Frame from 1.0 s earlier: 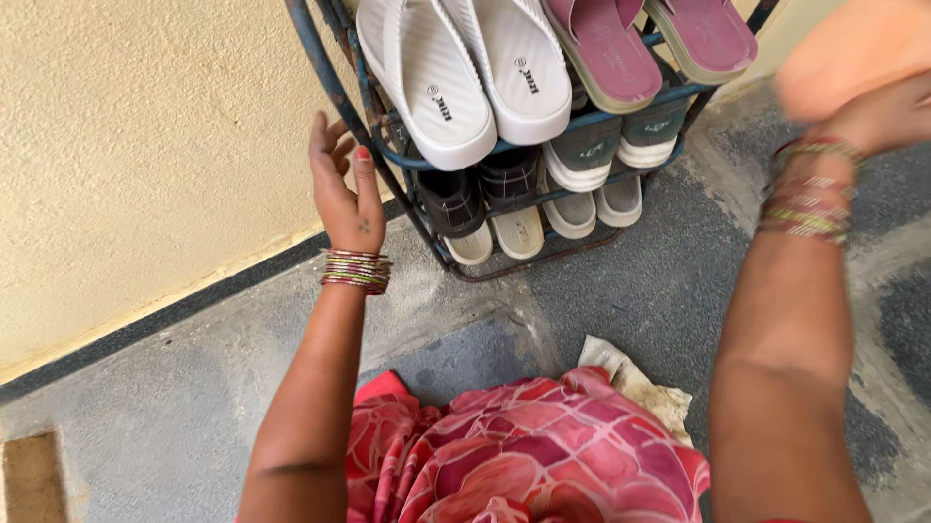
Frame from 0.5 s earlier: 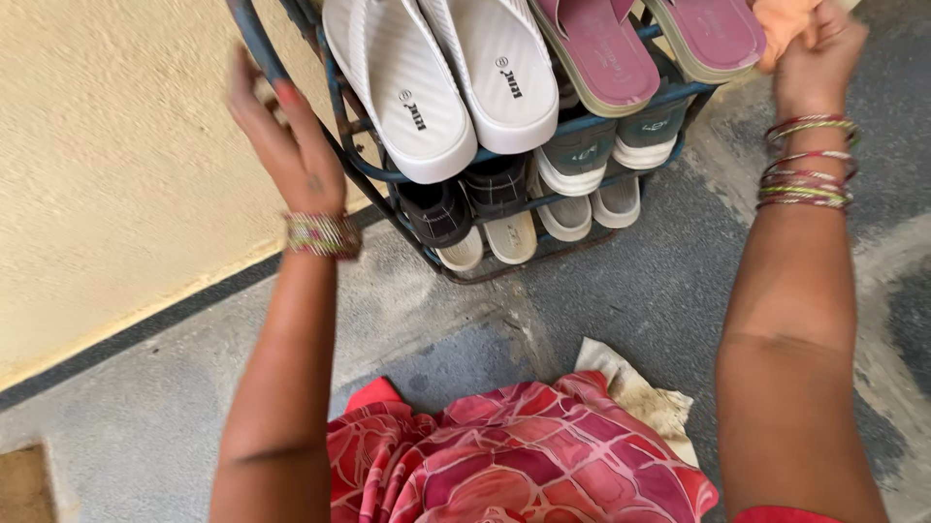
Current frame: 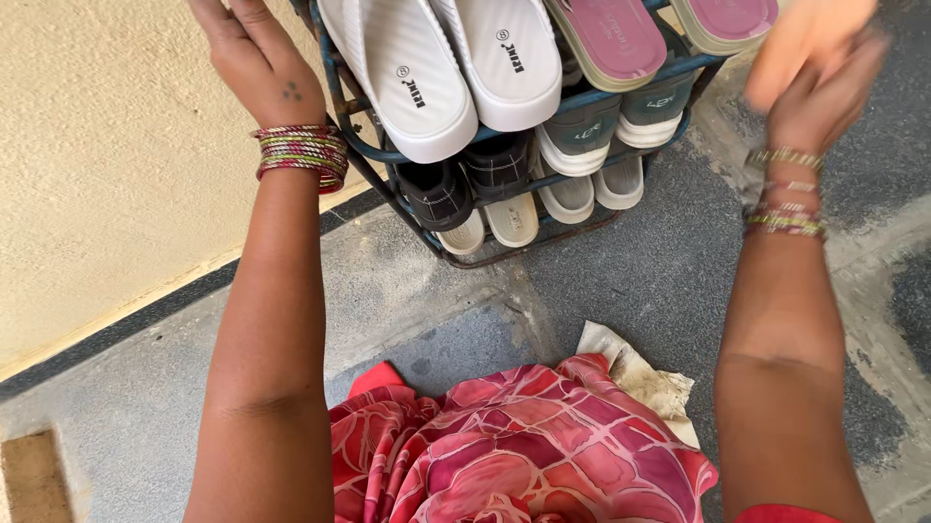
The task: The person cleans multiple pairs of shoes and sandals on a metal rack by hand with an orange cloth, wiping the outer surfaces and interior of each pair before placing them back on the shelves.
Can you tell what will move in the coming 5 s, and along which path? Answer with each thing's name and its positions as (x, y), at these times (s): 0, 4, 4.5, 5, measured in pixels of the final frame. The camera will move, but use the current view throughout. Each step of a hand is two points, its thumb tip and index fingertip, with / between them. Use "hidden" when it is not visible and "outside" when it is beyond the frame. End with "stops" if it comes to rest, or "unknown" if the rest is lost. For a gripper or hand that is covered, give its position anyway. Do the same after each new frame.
orange cloth: (804, 38) (354, 83) (371, 168) (384, 237)
right hand: (812, 75)/(843, 53) (341, 164)/(339, 109) (279, 44)/(295, 29) (408, 249)/(392, 241)

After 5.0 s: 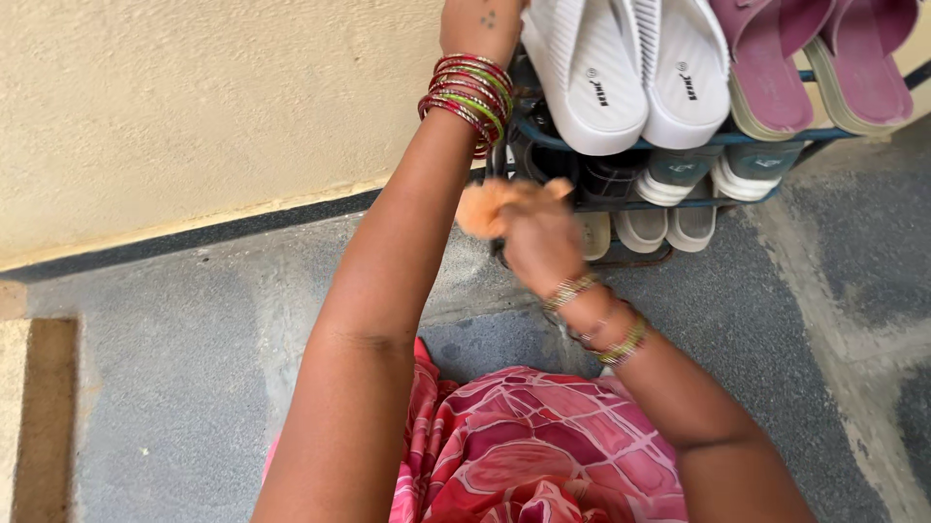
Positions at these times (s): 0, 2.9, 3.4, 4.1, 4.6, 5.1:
orange cloth: (495, 206) hidden hidden hidden (826, 156) (743, 221)
left hand: outside/(502, 10) (488, 44)/(506, 68) (493, 69)/(511, 86) outside/(483, 18) outside outside

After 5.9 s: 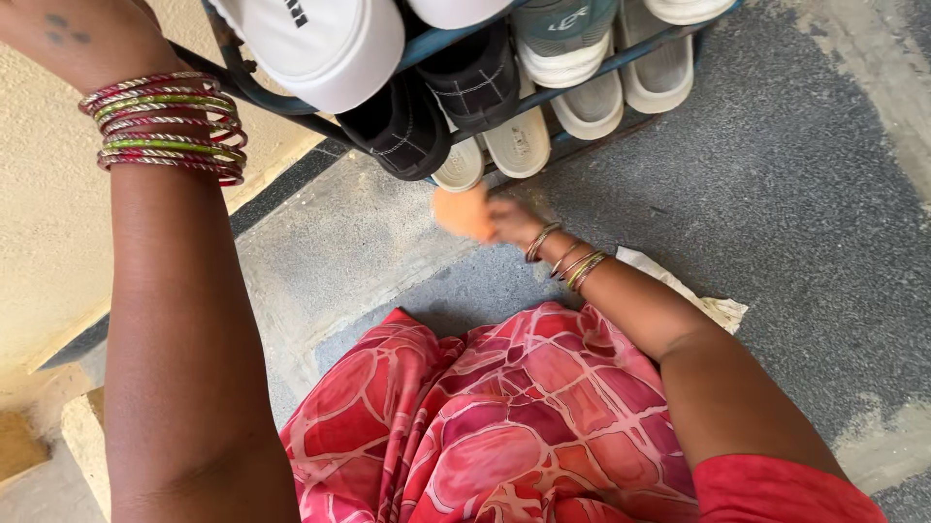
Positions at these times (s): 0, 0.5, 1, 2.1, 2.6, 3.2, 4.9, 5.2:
orange cloth: (464, 212) (744, 103) (461, 210) hidden hidden hidden (640, 178) (608, 190)
left hand: outside/(78, 1) outside/(83, 1) outside/(78, 1) outside (34, 5)/outside outside unknown
right hand: (483, 221)/(481, 217) (681, 129)/(718, 107) (473, 219)/(462, 210) (538, 166)/(560, 142) (483, 186)/(481, 172) (494, 185)/(491, 174) (679, 188)/(685, 137) (654, 193)/(659, 156)

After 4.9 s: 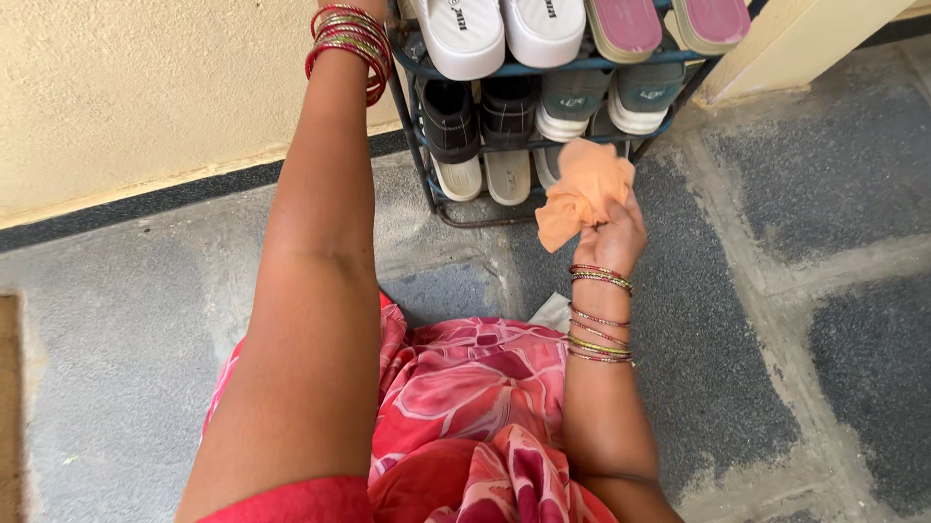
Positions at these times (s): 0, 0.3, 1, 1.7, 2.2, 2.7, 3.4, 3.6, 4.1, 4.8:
orange cloth: (585, 189) (560, 203) (517, 233) (488, 238) (495, 230) (560, 216) (563, 231) (564, 226) (562, 220) (545, 195)
right hand: (606, 197)/(613, 172) (588, 211)/(594, 191) (545, 204)/(548, 208) (500, 207)/(501, 214) (516, 200)/(517, 201) (596, 188)/(612, 197) (603, 192)/(599, 199) (603, 195)/(596, 198) (602, 183)/(609, 200) (574, 157)/(567, 160)

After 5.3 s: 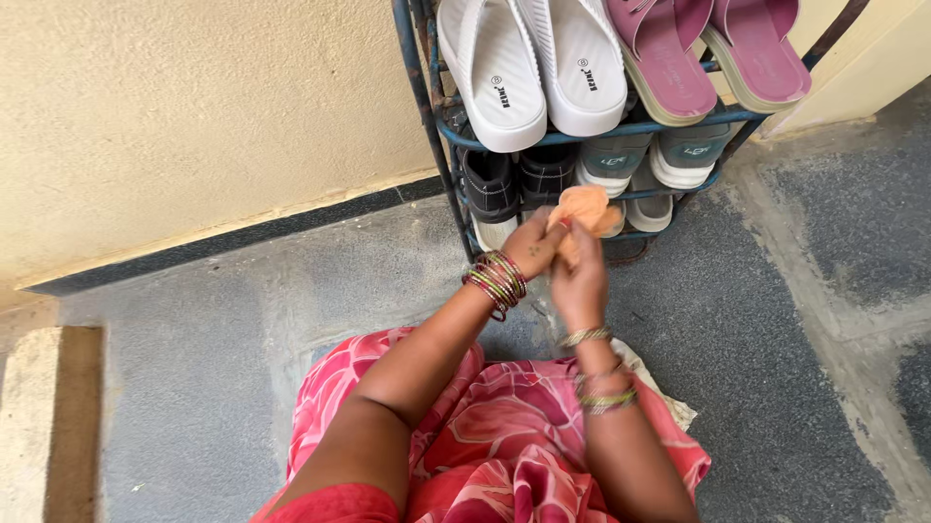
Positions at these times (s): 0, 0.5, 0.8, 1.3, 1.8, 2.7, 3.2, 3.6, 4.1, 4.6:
orange cloth: (586, 216) (587, 198) (597, 201) (561, 212) (547, 218) (617, 229) (555, 222) (599, 246) (500, 247) (617, 183)
black lace-up shoe: (489, 185) (496, 159) (481, 178) (481, 179) (474, 173) (478, 194) (471, 190) (474, 207) (480, 203) (484, 220)
black lace-up shoe: (545, 176) (545, 176) (544, 182) (530, 182) (536, 166) (537, 205) (532, 194) (538, 216) (556, 194) (550, 231)
left hand: (563, 219)/(559, 208) (523, 178)/(524, 160) (518, 188)/(521, 164) (519, 221)/(511, 194) (505, 198)/(514, 185) (507, 253)/(493, 224) (505, 259)/(488, 235) (504, 284)/(489, 259) (505, 298)/(498, 281) (510, 302)/(502, 291)
right hand: (557, 255)/(568, 220) (593, 211)/(601, 202) (604, 205)/(612, 199) (566, 222)/(581, 204) (520, 254)/(531, 221) (609, 249)/(615, 220) (546, 261)/(546, 250) (616, 270)/(609, 250) (513, 277)/(493, 262) (623, 195)/(627, 190)

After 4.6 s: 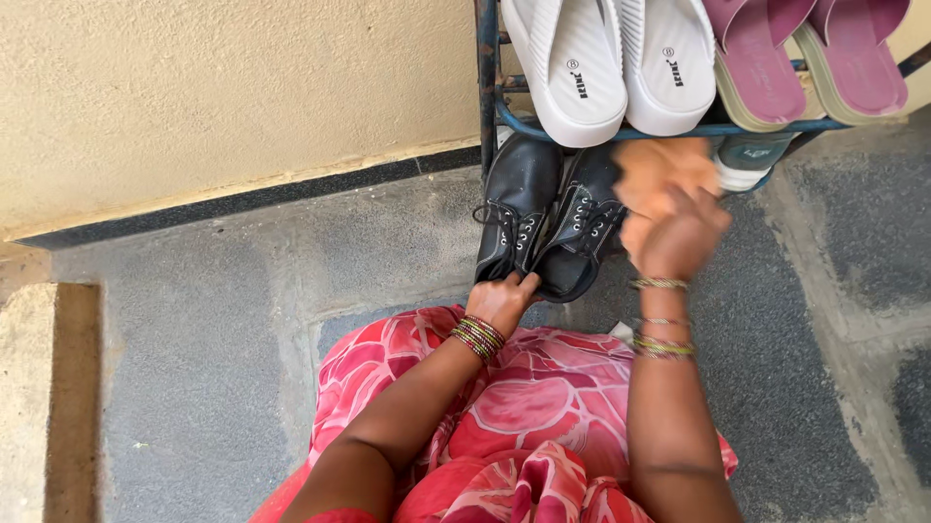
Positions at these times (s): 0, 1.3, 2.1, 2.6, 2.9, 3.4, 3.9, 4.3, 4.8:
orange cloth: (662, 182) (637, 170) (600, 311) (600, 314) (605, 307) (602, 270) (620, 277) (590, 290) (579, 289)
black lace-up shoe: (515, 208) (515, 202) (524, 192) (521, 202) (529, 196) (526, 174) (529, 188) (535, 189) (526, 188)
black lace-up shoe: (583, 225) (583, 220) (596, 194) (594, 202) (601, 197) (602, 181) (604, 188) stops
left hand: (539, 297)/(531, 285) (533, 289)/(541, 279) (580, 266)/(571, 253) (558, 274)/(583, 248) (563, 259)/(590, 223) (558, 221)/(579, 193) (533, 263)/(500, 239) (532, 255)/(541, 253) (543, 255)/(533, 253)
right hand: (667, 196)/(672, 190) (645, 178)/(646, 155) (614, 277)/(646, 237) (609, 274)/(616, 257) (620, 262)/(628, 246) (628, 230)/(637, 196) (671, 231)/(665, 249) (595, 246)/(637, 227) (592, 245)/(631, 228)

